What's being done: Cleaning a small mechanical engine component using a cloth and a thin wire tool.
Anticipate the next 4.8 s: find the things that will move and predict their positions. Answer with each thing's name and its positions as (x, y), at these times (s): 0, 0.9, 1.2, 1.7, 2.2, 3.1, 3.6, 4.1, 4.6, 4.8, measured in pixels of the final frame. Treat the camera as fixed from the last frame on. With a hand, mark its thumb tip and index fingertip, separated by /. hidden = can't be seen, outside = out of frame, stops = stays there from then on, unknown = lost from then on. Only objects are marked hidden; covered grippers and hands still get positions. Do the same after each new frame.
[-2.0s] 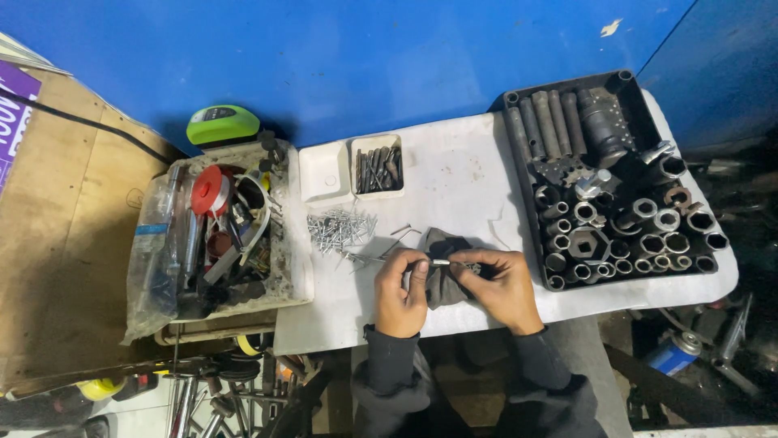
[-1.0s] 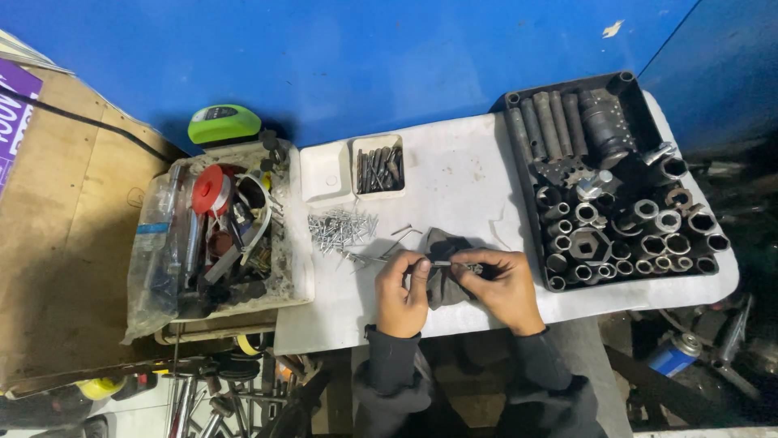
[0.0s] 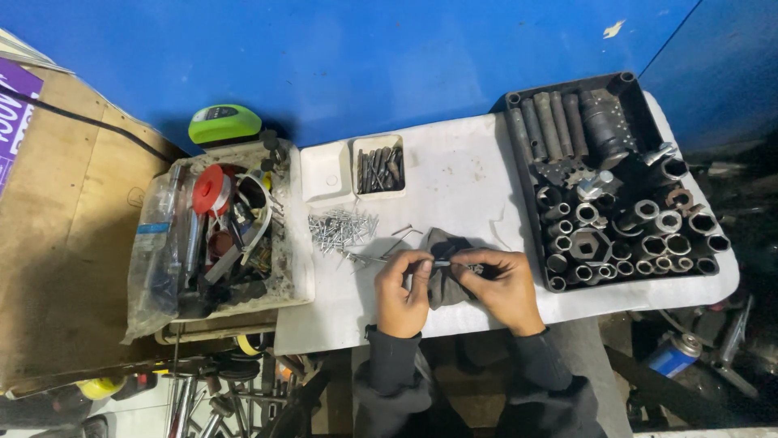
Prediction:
left hand: (427, 256)/(434, 259) (428, 257)/(431, 267) (428, 258)/(431, 265) (424, 255)/(427, 275) (426, 257)/(430, 271) (427, 259)/(432, 268) (428, 258)/(432, 268) (435, 262)/(438, 274) stops
right hand: (455, 273)/(451, 261) (455, 275)/(463, 239) (456, 275)/(461, 240) (455, 274)/(461, 241) (456, 275)/(462, 240) (458, 275)/(462, 240) (458, 275)/(461, 241) (448, 282)/(456, 244) stops

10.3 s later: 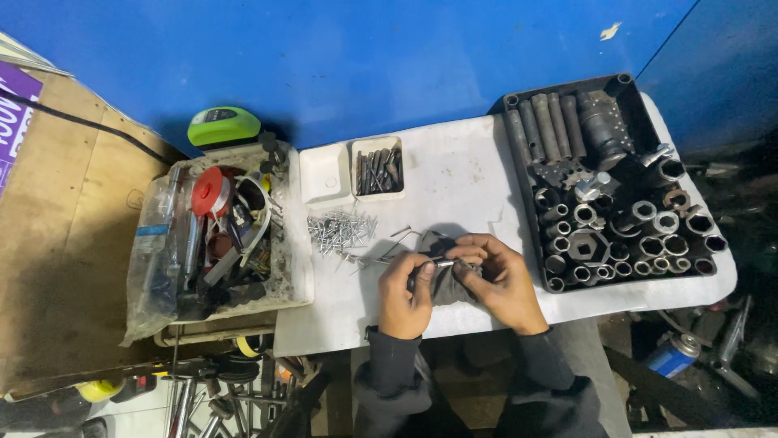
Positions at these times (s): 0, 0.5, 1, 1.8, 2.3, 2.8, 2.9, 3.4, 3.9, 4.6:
left hand: (426, 259)/(432, 269) (427, 259)/(432, 267) (428, 260)/(433, 262) (416, 255)/(427, 274) (411, 252)/(421, 269) (425, 259)/(429, 277) stops
right hand: (455, 273)/(458, 240) (455, 270)/(458, 238) (453, 268)/(457, 237) (453, 265)/(458, 241) (448, 266)/(454, 241) (440, 276)/(445, 248) stops

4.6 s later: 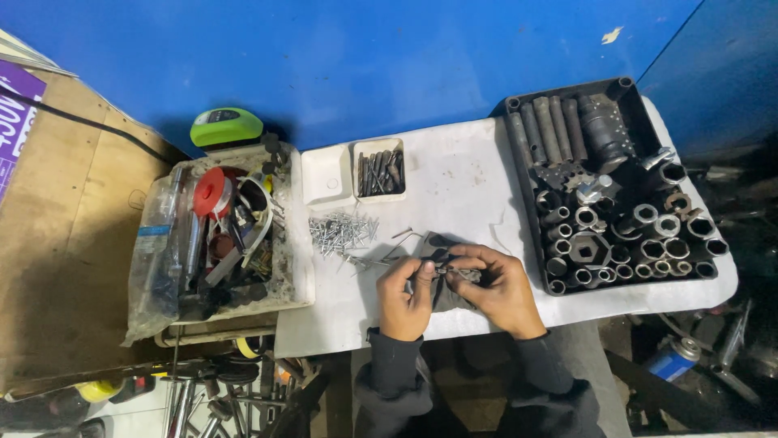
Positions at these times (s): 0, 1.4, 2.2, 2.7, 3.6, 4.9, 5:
small cylindrical metal component: (440, 270) (438, 265) (433, 267) (435, 265) (415, 263) (429, 262) (429, 261)
left hand: (428, 260)/(431, 279) (431, 262)/(435, 278) (416, 259)/(426, 266) (420, 260)/(424, 282) (393, 256)/(409, 266) (406, 255)/(418, 265) (408, 256)/(418, 264)
right hand: (449, 287)/(450, 251) (447, 272)/(445, 265) (442, 276)/(441, 268) (452, 266)/(450, 274) (456, 262)/(450, 263) (459, 262)/(456, 251) (463, 262)/(459, 252)

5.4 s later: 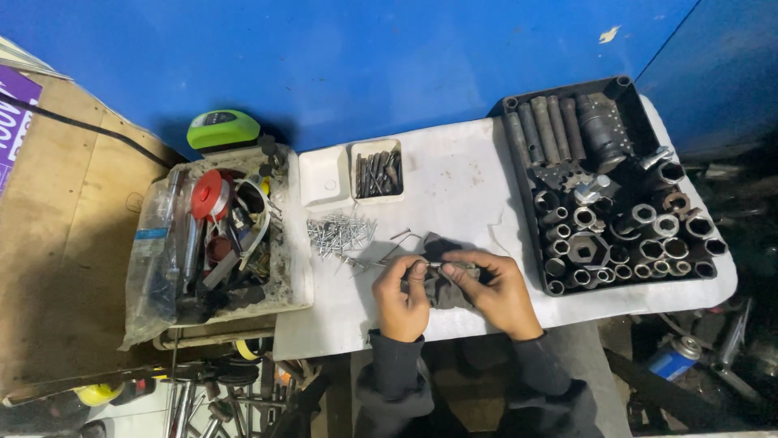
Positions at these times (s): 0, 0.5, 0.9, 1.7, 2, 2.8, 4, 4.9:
small cylindrical metal component: (434, 264) (436, 261) (412, 256) (374, 190) (369, 187) hidden hidden hidden
thin L-shaped wire tool: (397, 245) (397, 245) (397, 245) (397, 245) (397, 245) (397, 245) (424, 256) (436, 256)
left hand: (419, 260)/(428, 264) (430, 261)/(429, 263) (416, 256)/(417, 264) (374, 197)/(374, 202) (371, 196)/(367, 197) (380, 252)/(374, 250) (405, 255)/(411, 256) (425, 256)/(428, 255)
right hand: (445, 272)/(442, 258) (450, 263)/(452, 251) (452, 260)/(452, 248) (458, 259)/(456, 249) (457, 259)/(455, 250) (455, 262)/(453, 251) (457, 256)/(458, 248) (454, 259)/(453, 260)

